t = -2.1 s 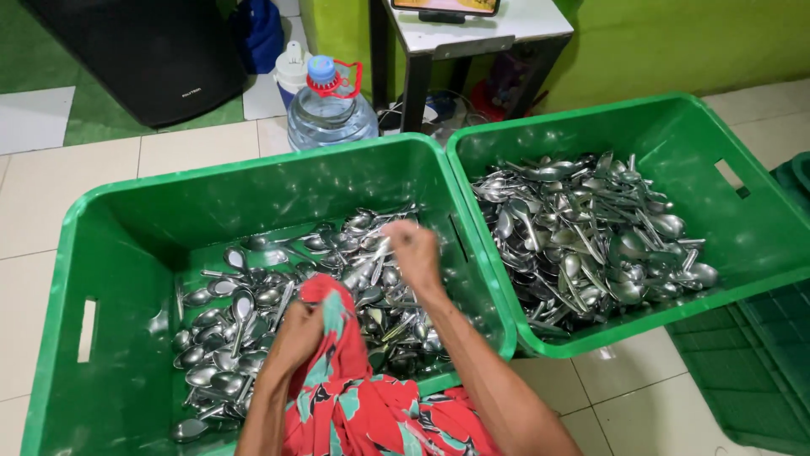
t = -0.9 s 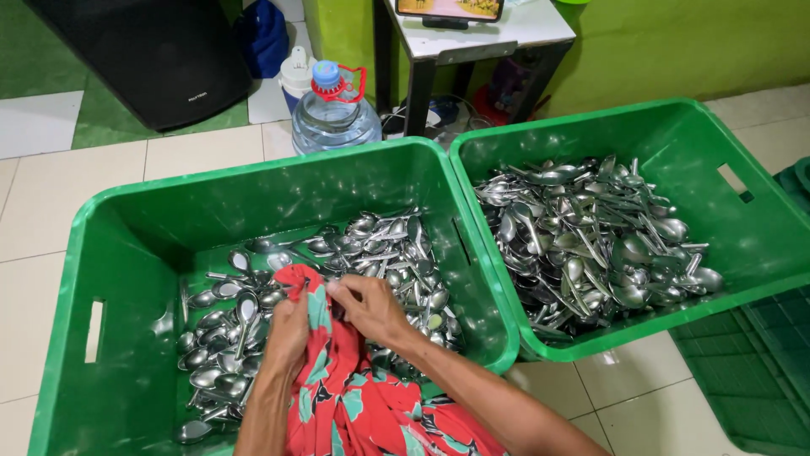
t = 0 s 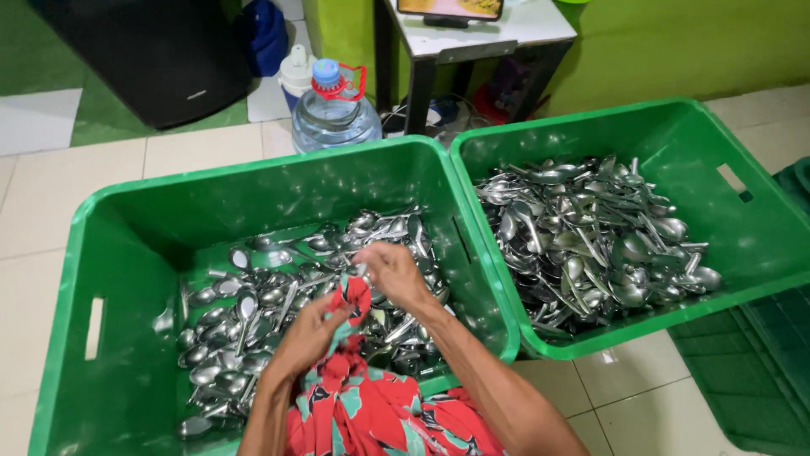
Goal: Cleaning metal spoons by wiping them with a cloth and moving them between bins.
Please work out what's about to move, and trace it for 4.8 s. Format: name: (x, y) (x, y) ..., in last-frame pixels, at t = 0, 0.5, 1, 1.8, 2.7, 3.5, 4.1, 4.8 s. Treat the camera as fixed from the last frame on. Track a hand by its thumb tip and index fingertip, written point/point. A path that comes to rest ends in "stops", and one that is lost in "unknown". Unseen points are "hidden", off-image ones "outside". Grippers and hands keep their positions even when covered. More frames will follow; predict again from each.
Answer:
red floral cloth: (348, 383) (336, 378) (335, 368) (331, 377) (339, 391) (329, 391) (329, 383) (338, 398)
metal spoon: (354, 272) (325, 292) (330, 266) (310, 287) hidden hidden hidden hidden
left hand: (349, 313)/(358, 309) (301, 296)/(291, 278) (289, 278)/(308, 289) (288, 280)/(303, 293) (298, 296)/(301, 317) (296, 290)/(294, 324) (292, 287)/(295, 316) (307, 301)/(301, 315)
right hand: (365, 257)/(356, 262) (348, 289)/(349, 302) (353, 278)/(340, 291) (327, 289)/(333, 304) (421, 224)/(408, 220) (390, 263)/(395, 255) (382, 271)/(393, 272) (386, 247)/(384, 249)

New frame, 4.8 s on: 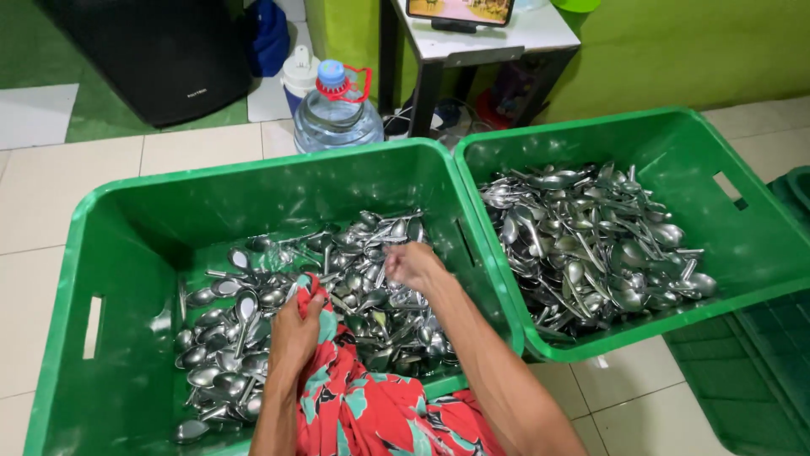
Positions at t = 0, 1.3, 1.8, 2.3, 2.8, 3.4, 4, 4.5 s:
red floral cloth: (349, 393) (325, 385) (324, 393) (334, 373) (338, 386) (332, 377) (353, 393) (351, 395)
metal spoon: (383, 271) (281, 280) (291, 290) (322, 278) (332, 293) (335, 289) (351, 274) (363, 240)
left hand: (323, 295)/(315, 308) (267, 286)/(271, 294) (258, 293)/(268, 290) (268, 275)/(272, 267) (305, 272)/(323, 287) (301, 256)/(327, 268) (356, 287)/(358, 322) (366, 298)/(364, 338)
right hand: (399, 245)/(397, 248) (325, 321)/(312, 297) (332, 329)/(318, 297) (360, 305)/(346, 316) (347, 305)/(344, 325) (347, 304)/(345, 322) (355, 250)/(354, 265) (354, 260)/(350, 275)

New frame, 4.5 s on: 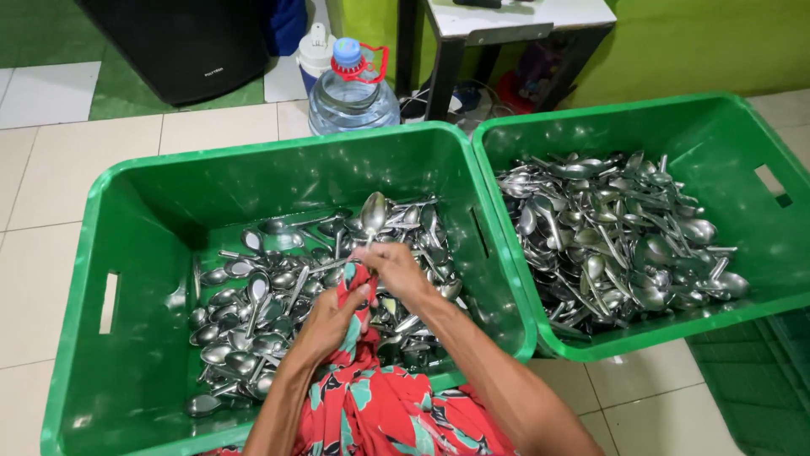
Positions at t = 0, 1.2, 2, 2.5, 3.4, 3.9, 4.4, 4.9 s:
red floral cloth: (357, 386) (347, 375) (356, 374) (362, 383) (360, 375) (356, 371) (345, 366) (348, 368)
metal spoon: (371, 228) (354, 260) (339, 248) (353, 254) (317, 207) (353, 212) (341, 286) (521, 161)
left hand: (373, 288)/(371, 329) (287, 270)/(302, 291) (318, 266)/(338, 277) (358, 286)/(364, 302) (330, 269)/(342, 284) (326, 276)/(330, 292) (292, 283)/(301, 282) (280, 270)/(289, 266)
right hand: (362, 248)/(358, 264) (376, 284)/(366, 274) (365, 282)/(359, 279) (359, 244)/(364, 260) (372, 283)/(355, 273) (367, 238)/(362, 232) (365, 308)/(342, 283) (488, 209)/(462, 202)

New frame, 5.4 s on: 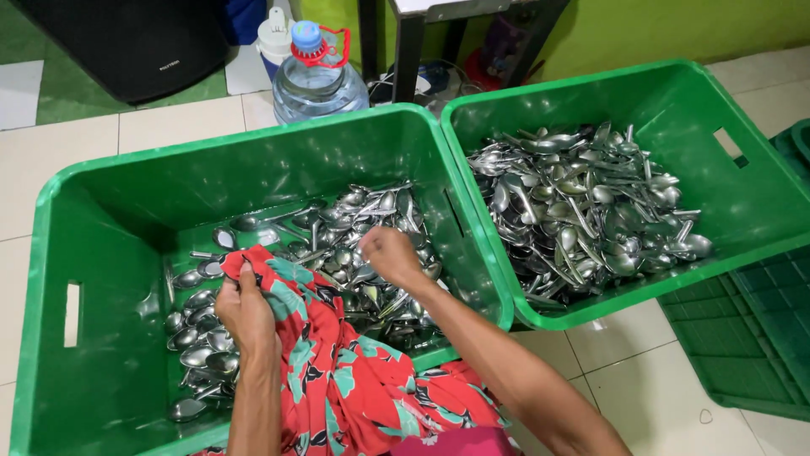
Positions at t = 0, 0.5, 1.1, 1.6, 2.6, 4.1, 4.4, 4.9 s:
metal spoon: hidden (340, 271) (341, 306) (315, 278) (320, 273) (327, 241) (332, 230) (335, 202)
left hand: (247, 259)/(254, 257) (240, 264)/(246, 260) (306, 266)/(298, 253) (291, 256)/(287, 259) (254, 272)/(268, 276) (320, 259)/(318, 277) (330, 270)/(335, 286) (334, 270)/(335, 291)
right hand: (366, 246)/(361, 251) (353, 268)/(349, 268) (308, 250)/(308, 243) (333, 286)/(333, 307) (357, 282)/(347, 284) (329, 232)/(337, 248) (338, 201)/(338, 218) (332, 219)/(323, 230)

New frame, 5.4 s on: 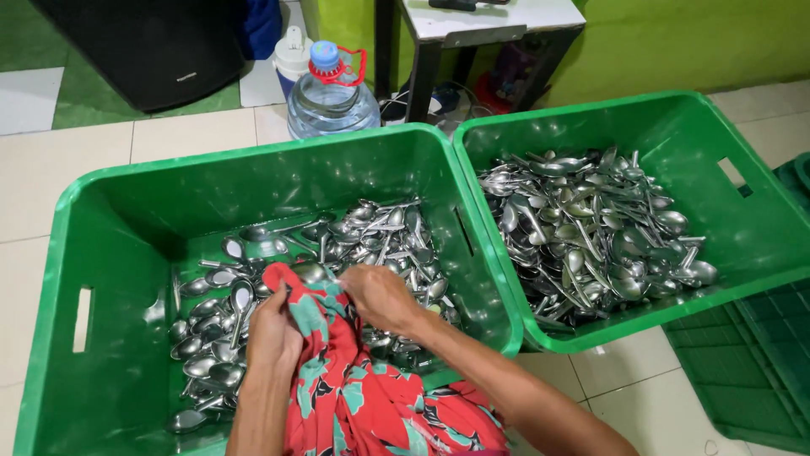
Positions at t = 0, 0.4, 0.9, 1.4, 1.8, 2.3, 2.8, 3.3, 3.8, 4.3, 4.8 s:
red floral cloth: (339, 374) (333, 374) (335, 369) (354, 392) (357, 394) (352, 393) (349, 401) (345, 399) (341, 380) (323, 361) (323, 355)
metal spoon: (321, 275) (323, 294) (330, 260) (337, 267) (366, 266) (393, 188) (494, 180) stops
left hand: (279, 288)/(292, 288) (283, 280)/(294, 283) (281, 282)/(286, 271) (325, 289)/(329, 292) (349, 312)/(340, 338) (313, 310)/(311, 326) (303, 308)/(301, 312) (301, 295)/(296, 308) (306, 282)/(305, 293) (268, 231)/(274, 254) (280, 247)/(277, 257)
right hand: (354, 292)/(357, 297) (354, 316)/(331, 299) (346, 287)/(345, 286) (344, 267)/(354, 278) (386, 245)/(386, 256) (414, 234)/(417, 226) (427, 220)/(410, 221) (432, 209)/(419, 216) (406, 211)/(405, 218) (406, 216)/(405, 214) (390, 230)/(392, 227)

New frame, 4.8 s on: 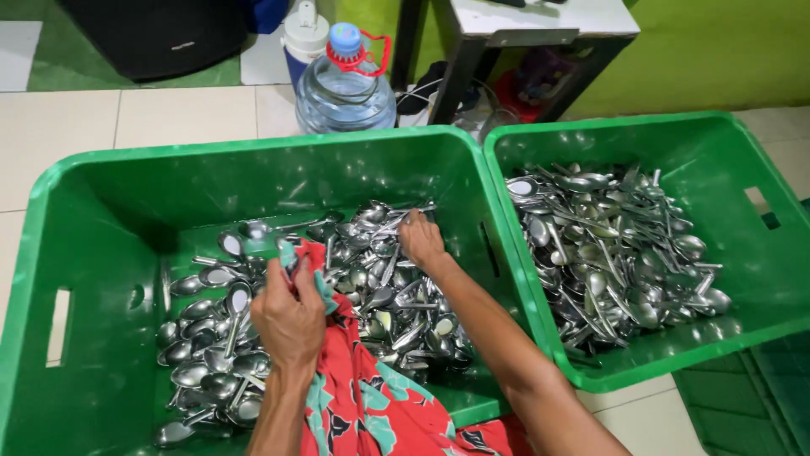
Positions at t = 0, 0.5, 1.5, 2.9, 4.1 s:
red floral cloth: (348, 380) (357, 388) (342, 394) (359, 394) (372, 417)
metal spoon: hidden (396, 225) (354, 263) (340, 267) (393, 275)
left hand: (308, 259)/(303, 269) (314, 261)/(304, 273) (299, 285)/(302, 297) (314, 281)/(327, 289) (379, 315)/(376, 335)
right hand: (405, 236)/(406, 233) (398, 218)/(404, 224) (395, 293)/(385, 303) (378, 295)/(368, 309) (406, 257)/(401, 270)

